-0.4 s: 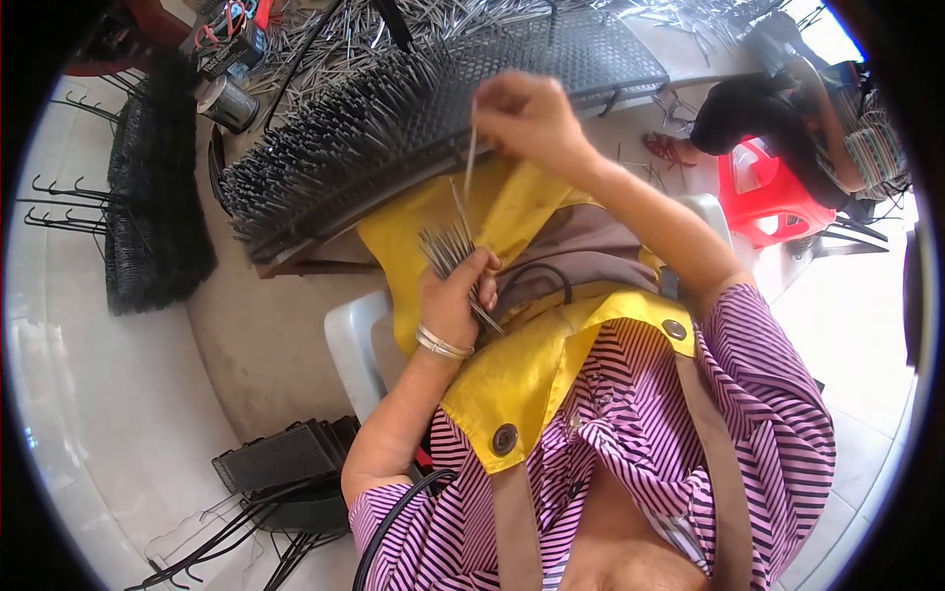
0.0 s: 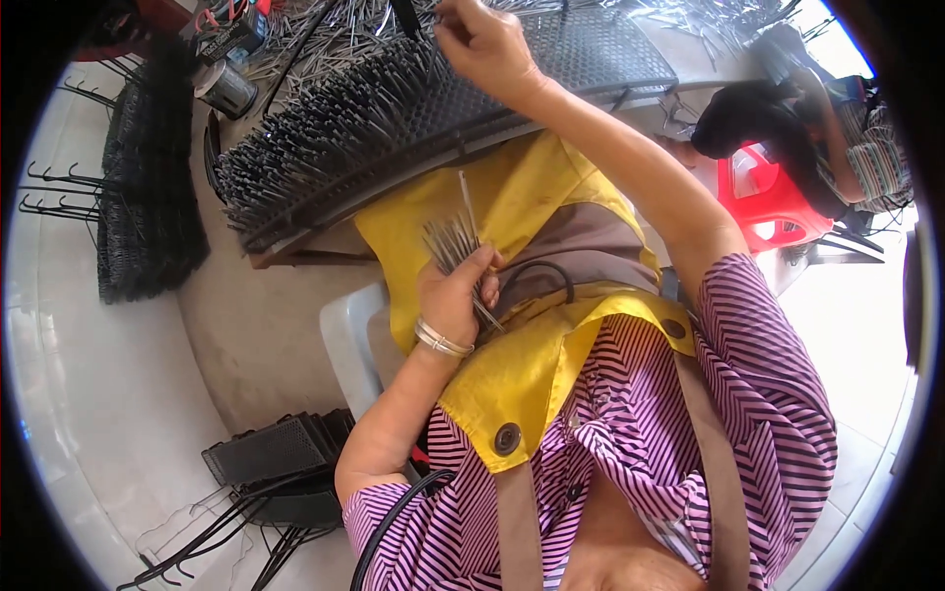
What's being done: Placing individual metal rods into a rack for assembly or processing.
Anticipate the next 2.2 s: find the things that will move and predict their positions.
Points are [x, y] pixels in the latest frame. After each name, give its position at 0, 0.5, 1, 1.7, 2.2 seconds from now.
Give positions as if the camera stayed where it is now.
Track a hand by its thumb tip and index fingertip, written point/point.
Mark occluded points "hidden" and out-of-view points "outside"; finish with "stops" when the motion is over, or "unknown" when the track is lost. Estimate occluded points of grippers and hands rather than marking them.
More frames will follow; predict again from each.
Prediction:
right hand: [441, 26]/[445, 10] [425, 76]/[426, 65] [475, 139]/[474, 140] [402, 77]/[401, 66] [470, 227]/[473, 219]

